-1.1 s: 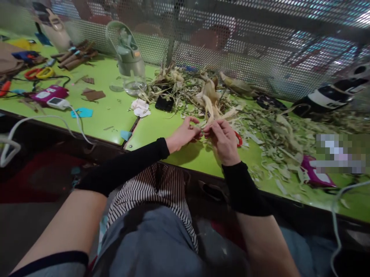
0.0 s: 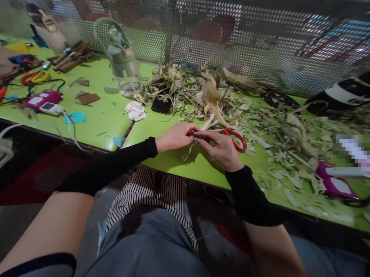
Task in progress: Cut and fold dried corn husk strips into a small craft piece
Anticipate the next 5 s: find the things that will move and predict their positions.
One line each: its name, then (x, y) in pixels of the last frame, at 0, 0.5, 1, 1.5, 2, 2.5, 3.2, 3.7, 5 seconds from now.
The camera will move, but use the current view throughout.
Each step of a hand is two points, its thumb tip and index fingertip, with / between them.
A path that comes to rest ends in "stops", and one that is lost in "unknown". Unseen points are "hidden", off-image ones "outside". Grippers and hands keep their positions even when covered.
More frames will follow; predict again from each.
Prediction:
bundle of pale corn husk strips: (199, 133) (200, 131) (198, 134) (198, 140) (198, 143) (198, 142) (200, 131) (196, 148) (196, 144)
left hand: (195, 138)/(200, 137) (199, 136)/(196, 138) (200, 136)/(195, 135) (196, 150)/(195, 148) (199, 145)/(195, 140) (199, 145)/(193, 141) (195, 142)/(201, 144) (196, 141)/(205, 136) (194, 139)/(188, 144)
right hand: (197, 139)/(193, 137) (200, 130)/(202, 133) (202, 131)/(205, 131) (199, 140)/(203, 147) (199, 143)/(199, 141) (198, 143)/(198, 146) (191, 146)/(193, 146) (195, 143)/(195, 140) (199, 139)/(202, 143)

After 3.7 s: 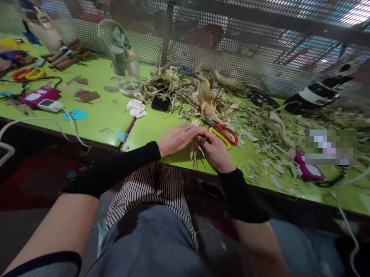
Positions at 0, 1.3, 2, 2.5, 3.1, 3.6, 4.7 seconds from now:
bundle of pale corn husk strips: (195, 142) (196, 137) (188, 134) (189, 140) (189, 135) (186, 141) (188, 139)
left hand: (195, 135)/(203, 132) (194, 134)/(188, 138) (186, 124)/(183, 128) (191, 136)/(187, 137) (188, 132)/(185, 133) (190, 134)/(187, 134) (188, 137)/(187, 139)
right hand: (195, 137)/(194, 135) (200, 132)/(201, 137) (193, 130)/(195, 135) (189, 131)/(189, 129) (200, 129)/(201, 130) (187, 135)/(189, 138) (188, 134)/(191, 137)

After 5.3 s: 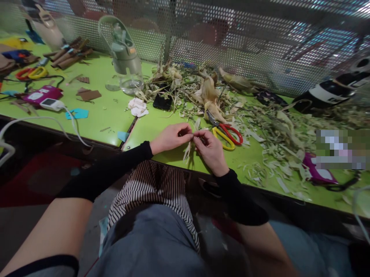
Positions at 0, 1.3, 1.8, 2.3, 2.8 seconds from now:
bundle of pale corn husk strips: (192, 138) (194, 143) (205, 139) (195, 127) (198, 128)
left hand: (192, 136)/(188, 137) (197, 137)/(189, 139) (207, 146)/(197, 148) (193, 142)/(189, 137) (196, 146)/(192, 144)
right hand: (191, 136)/(192, 136) (199, 141)/(199, 149) (200, 154)/(203, 159) (209, 147)/(210, 152) (196, 136)/(199, 138)

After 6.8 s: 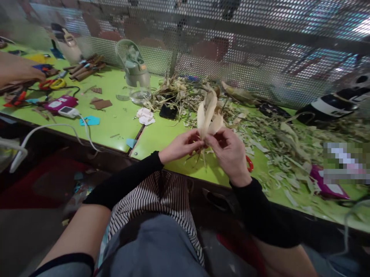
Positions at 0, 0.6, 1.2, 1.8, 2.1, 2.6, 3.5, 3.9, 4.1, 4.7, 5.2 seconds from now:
bundle of pale corn husk strips: (206, 126) (205, 131) (208, 130) (201, 129) (207, 128) (212, 128) (204, 134) (205, 135) (204, 134) (202, 142) (199, 146)
left hand: (206, 142)/(203, 140) (206, 142)/(202, 140) (205, 139)/(200, 135) (203, 136)/(194, 135) (208, 144)/(201, 140) (204, 141)/(196, 139) (202, 139)/(196, 134) (207, 140)/(200, 136) (207, 140)/(202, 140) (209, 145)/(202, 142) (211, 148)/(206, 146)
right hand: (202, 134)/(206, 134) (204, 132)/(208, 135) (205, 134)/(207, 134) (197, 138)/(201, 147) (198, 132)/(198, 133) (203, 133)/(204, 139) (200, 144)/(199, 145) (208, 136)/(218, 132) (206, 135)/(208, 136) (204, 138)/(203, 133) (202, 129)/(208, 142)

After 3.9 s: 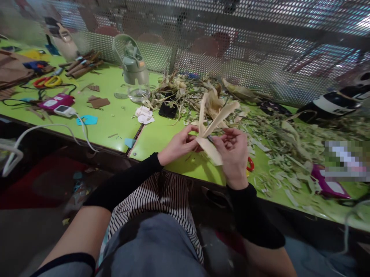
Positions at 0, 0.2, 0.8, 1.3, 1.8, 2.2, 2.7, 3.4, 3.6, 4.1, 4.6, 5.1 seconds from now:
bundle of pale corn husk strips: (205, 135) (205, 134) (203, 141) (200, 146) (196, 148) (201, 147) (205, 147) (207, 147) (205, 144) (202, 148) (204, 135) (205, 135)
left hand: (207, 140)/(200, 135) (208, 139)/(202, 139) (209, 145)/(202, 142) (212, 148)/(207, 146) (202, 146)/(200, 144) (204, 141)/(201, 141) (204, 136)/(205, 139) (208, 148)/(205, 143) (204, 142)/(202, 139) (203, 144)/(201, 141) (205, 149)/(199, 147) (212, 150)/(200, 149)
right hand: (208, 135)/(219, 131) (207, 135)/(209, 136) (205, 138)/(203, 133) (203, 128)/(209, 141) (188, 148)/(183, 142) (207, 140)/(204, 144) (210, 143)/(211, 148) (211, 140)/(213, 142) (209, 149)/(222, 136) (205, 152)/(197, 148) (203, 141)/(205, 144) (204, 141)/(206, 145)

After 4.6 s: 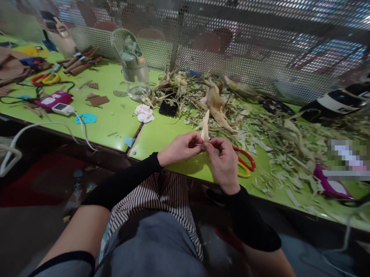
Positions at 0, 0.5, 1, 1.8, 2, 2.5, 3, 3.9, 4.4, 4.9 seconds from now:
bundle of pale corn husk strips: (205, 135) (207, 134) (211, 138) (205, 135) (205, 135) (207, 139) (206, 140) (216, 137) (218, 140) (212, 134)
left hand: (206, 148)/(200, 146) (214, 150)/(201, 149) (214, 148)/(202, 147) (207, 147)/(202, 148) (208, 143)/(201, 148) (205, 145)/(200, 148) (204, 145)/(201, 146) (209, 150)/(203, 152) (223, 144)/(211, 150) (214, 142)/(209, 145)
right hand: (204, 141)/(206, 144) (206, 141)/(207, 144) (212, 138)/(210, 143) (203, 146)/(198, 143) (207, 143)/(201, 140) (209, 136)/(217, 135) (212, 132)/(213, 137) (211, 137)/(207, 138) (220, 141)/(217, 139) (216, 137)/(210, 133)

